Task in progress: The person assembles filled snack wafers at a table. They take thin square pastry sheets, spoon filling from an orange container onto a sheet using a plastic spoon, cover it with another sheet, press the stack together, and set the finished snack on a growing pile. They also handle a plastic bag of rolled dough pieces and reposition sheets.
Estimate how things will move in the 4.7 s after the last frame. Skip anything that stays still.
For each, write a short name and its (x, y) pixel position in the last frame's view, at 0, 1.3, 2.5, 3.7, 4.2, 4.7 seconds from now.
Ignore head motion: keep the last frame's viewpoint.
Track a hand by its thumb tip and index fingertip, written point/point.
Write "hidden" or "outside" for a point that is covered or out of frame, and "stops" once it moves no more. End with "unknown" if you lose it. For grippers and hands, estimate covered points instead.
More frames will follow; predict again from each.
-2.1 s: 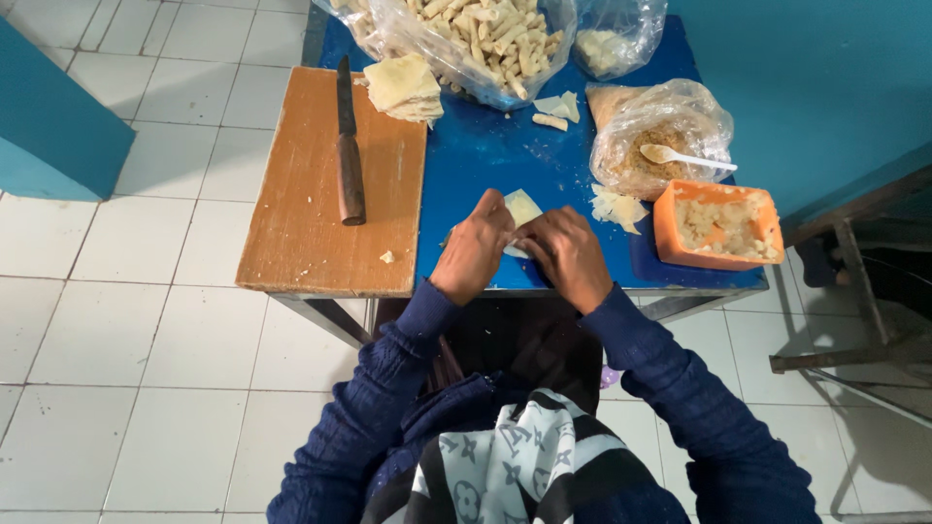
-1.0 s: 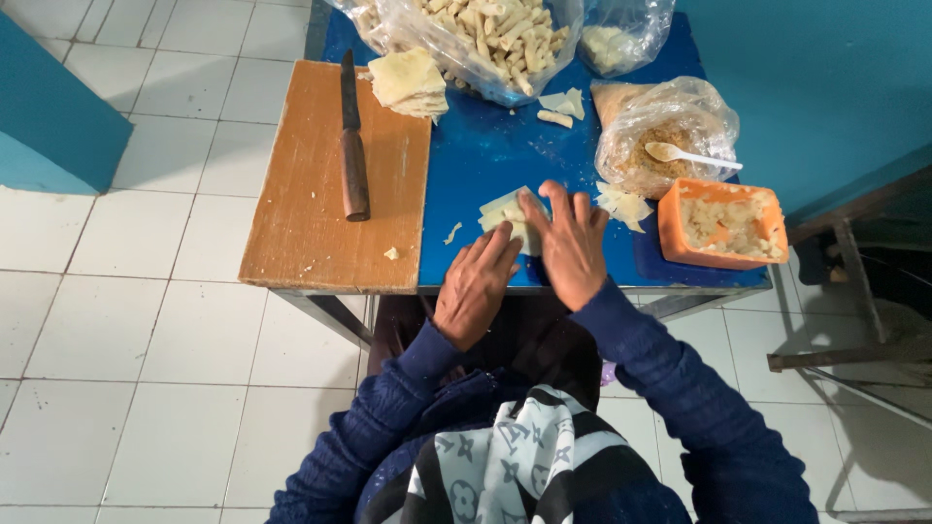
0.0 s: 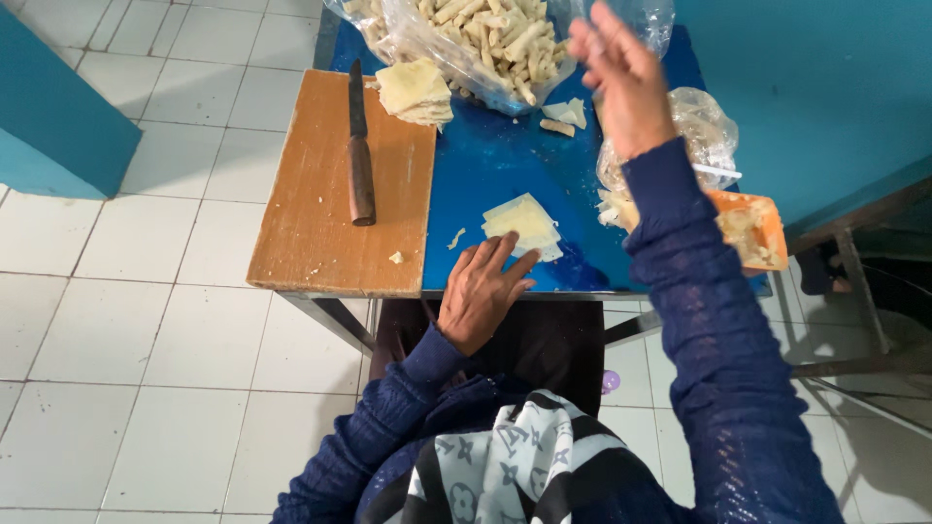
white plastic spoon: (702, 167) (682, 165) (690, 162) (644, 204) (694, 161) (694, 161)
left hand: (530, 286)/(539, 250) (501, 228)/(485, 212) (499, 226)/(489, 196) (494, 242)/(490, 240) (501, 239)/(496, 237) (512, 240)/(513, 233)
right hand: (596, 59)/(599, 19) (712, 157)/(707, 164) (714, 170)/(708, 165) (656, 220)/(652, 212) (561, 249)/(562, 240) (549, 248)/(549, 236)

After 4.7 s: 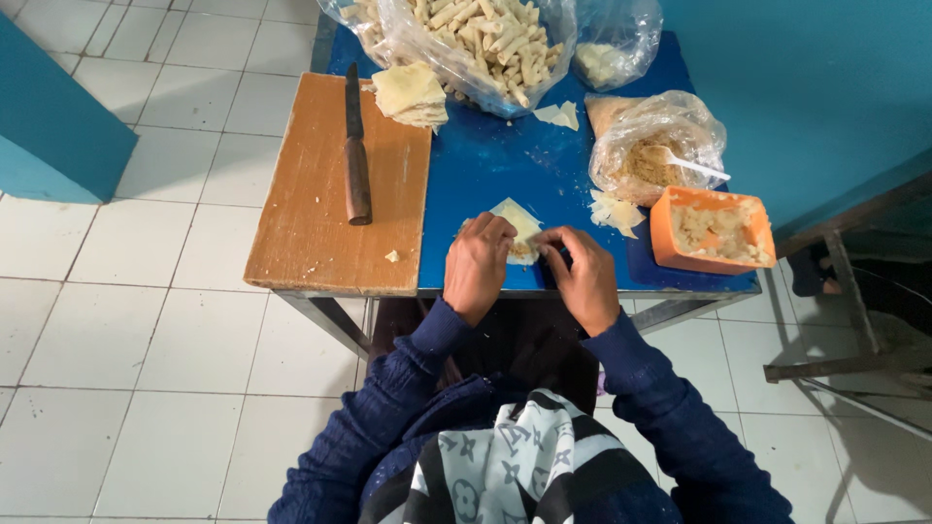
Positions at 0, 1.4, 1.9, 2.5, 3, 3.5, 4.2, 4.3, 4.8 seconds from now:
right hand: (543, 248)/(543, 236) (524, 246)/(525, 238) (517, 246)/(523, 236) (528, 245)/(527, 235) (534, 246)/(523, 239) (549, 250)/(530, 240) (551, 256)/(530, 250) stops

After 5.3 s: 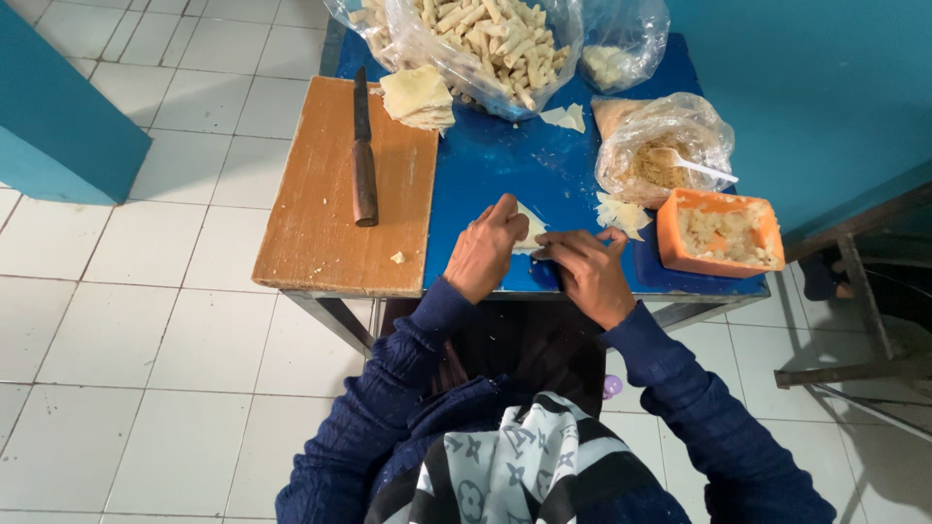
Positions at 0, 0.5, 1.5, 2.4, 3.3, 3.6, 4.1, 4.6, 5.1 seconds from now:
white plastic spoon: (692, 164) (692, 164) (692, 164) (692, 164) (692, 164) (683, 163) (671, 161) (672, 170) (672, 175)
pastry sheet rolled with filling: (529, 230) (523, 226) (514, 225) (515, 214) (520, 91) hidden hidden hidden hidden
left hand: (507, 235)/(515, 234) (511, 231)/(513, 225) (511, 238)/(511, 226) (511, 271)/(510, 241) (512, 270)/(513, 238) (511, 270)/(514, 239) (505, 258)/(511, 237) (485, 238)/(471, 227) (484, 236)/(468, 230)
right hand: (561, 256)/(540, 252) (528, 239)/(530, 236) (521, 234)/(525, 226) (542, 213)/(510, 181) (549, 103)/(530, 89) (622, 70)/(605, 55) (687, 156)/(683, 160) (686, 170)/(681, 169) (682, 175)/(678, 168)

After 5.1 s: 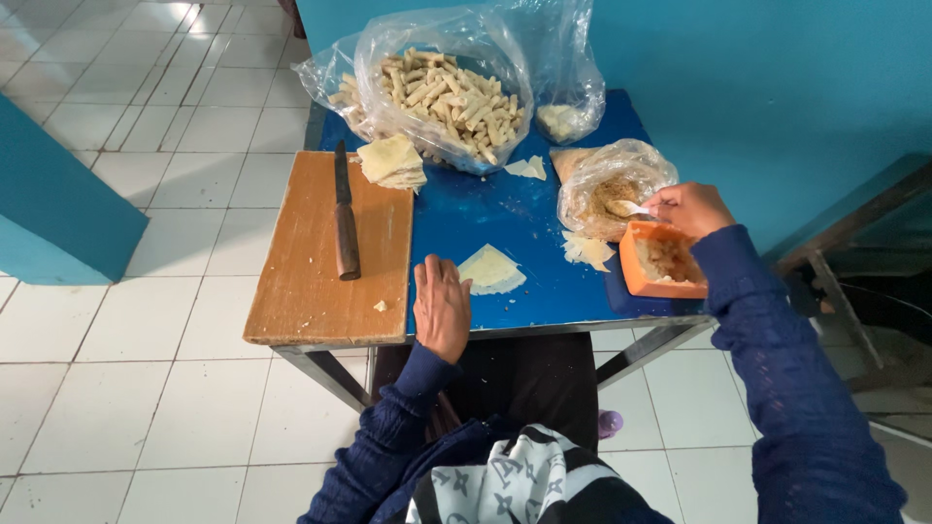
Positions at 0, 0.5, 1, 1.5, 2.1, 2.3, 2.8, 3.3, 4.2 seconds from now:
white plastic spoon: (638, 210) (548, 233) (516, 270) (606, 222) (650, 204) stops
left hand: (468, 281)/(452, 276) (469, 285)/(453, 280) (474, 280)/(470, 268) (481, 280)/(478, 264) (493, 296)/(485, 268) (493, 297)/(486, 269) (497, 299)/(489, 269) (495, 298)/(490, 274) (487, 273)/(485, 268)
right hand: (648, 209)/(644, 203) (565, 235)/(559, 229) (540, 277)/(520, 269) (615, 233)/(608, 225) (525, 276)/(529, 271) (524, 277)/(529, 265) (518, 275)/(513, 264) (509, 276)/(512, 273) (498, 278)/(499, 267)

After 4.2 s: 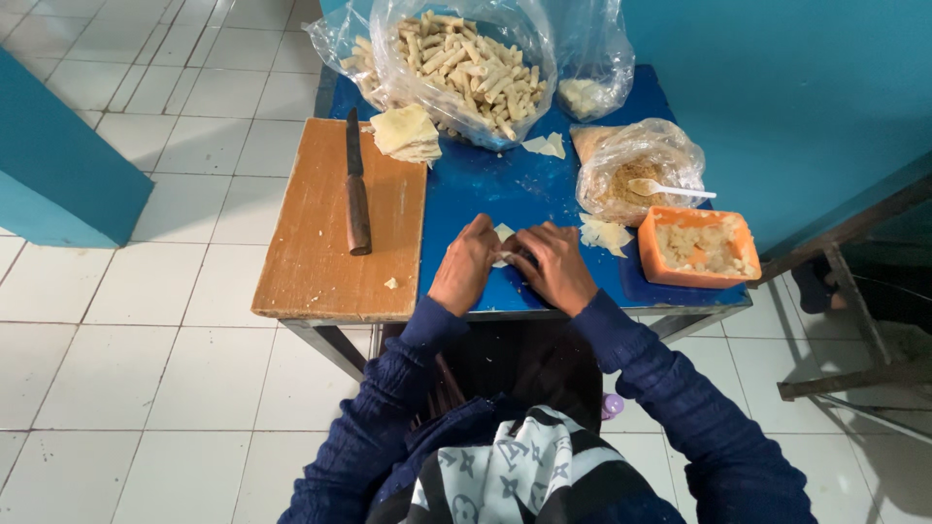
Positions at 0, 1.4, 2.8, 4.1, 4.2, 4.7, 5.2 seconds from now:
white plastic spoon: (670, 189) (670, 189) (657, 187) (541, 249) (537, 251) (537, 257) (625, 207)
pastry sheet rolled with filling: hidden (500, 252) (556, 235) (513, 254) stops
left hand: (497, 253)/(495, 248) (483, 250)/(475, 235) (533, 234)/(529, 218) (487, 260)/(478, 221) (490, 258)/(482, 221) (495, 254)/(487, 218) (506, 257)/(500, 223)
right hand: (508, 258)/(510, 248) (521, 243)/(499, 223) (671, 180)/(668, 186) (554, 249)/(552, 244) (550, 252)/(549, 248) (554, 261)/(548, 254) (640, 220)/(634, 212)

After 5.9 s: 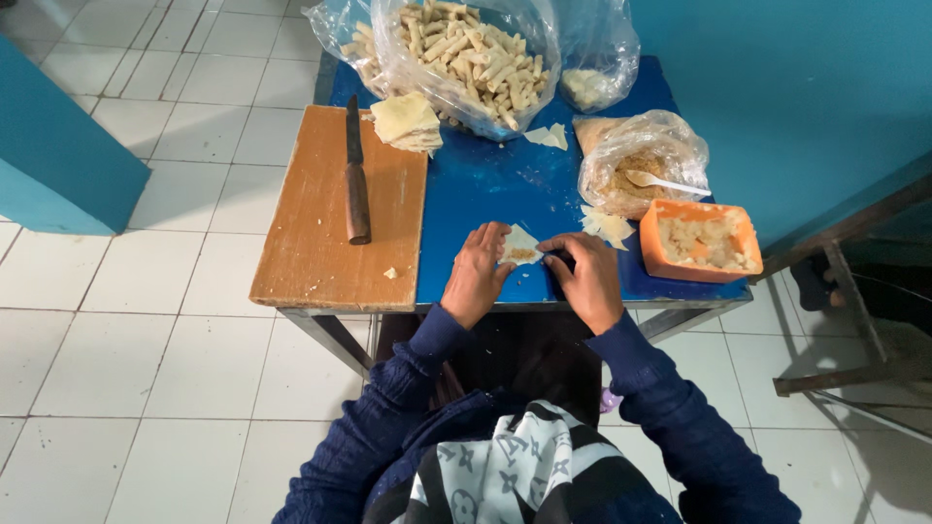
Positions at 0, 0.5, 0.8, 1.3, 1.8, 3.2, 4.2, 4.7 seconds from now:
pastry sheet rolled with filling: (518, 246) (518, 246) (515, 246) (512, 246) (514, 240) (510, 236) (508, 193) hidden
left hand: (512, 267)/(508, 232) (513, 265)/(510, 233) (515, 269)/(509, 234) (517, 273)/(509, 247) (504, 238)/(508, 235) (503, 239)/(504, 229) (542, 328)/(543, 270) (531, 271)/(521, 233)
right hand: (546, 258)/(544, 246) (545, 249)/(549, 248) (538, 248)/(535, 241) (531, 254)/(526, 248) (525, 243)/(523, 237) (529, 238)/(517, 223) (521, 195)/(513, 192) (425, 106)/(413, 79)

